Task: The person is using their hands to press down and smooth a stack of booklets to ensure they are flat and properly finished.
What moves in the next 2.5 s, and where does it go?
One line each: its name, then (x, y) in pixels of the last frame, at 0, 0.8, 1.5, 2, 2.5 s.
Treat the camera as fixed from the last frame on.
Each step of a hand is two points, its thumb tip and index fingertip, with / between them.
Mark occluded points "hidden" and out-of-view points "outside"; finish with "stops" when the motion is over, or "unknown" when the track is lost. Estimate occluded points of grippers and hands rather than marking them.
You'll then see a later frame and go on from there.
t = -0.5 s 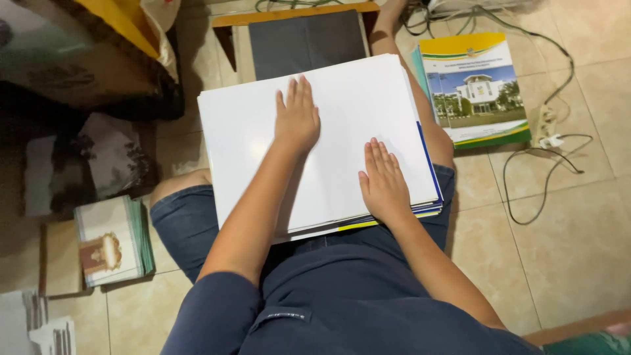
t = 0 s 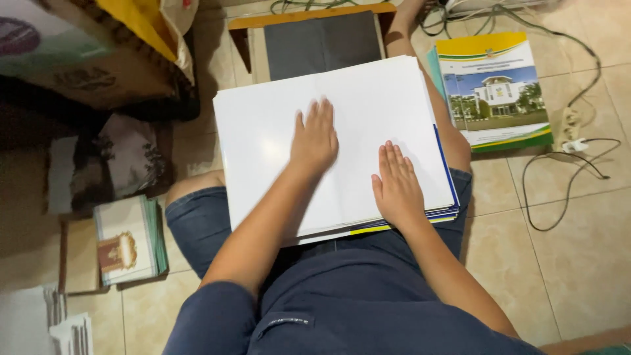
knife with a metal blade: hidden hidden (474, 148) (478, 146) (474, 104)
left hand: (331, 131)/(329, 106) (320, 131)/(317, 104) (310, 129)/(301, 106) (308, 128)/(300, 108) (316, 132)/(310, 108)
right hand: (374, 175)/(383, 149) (444, 154)/(449, 139) (477, 153)/(478, 145) (479, 150)/(478, 145) (504, 130)/(500, 134)

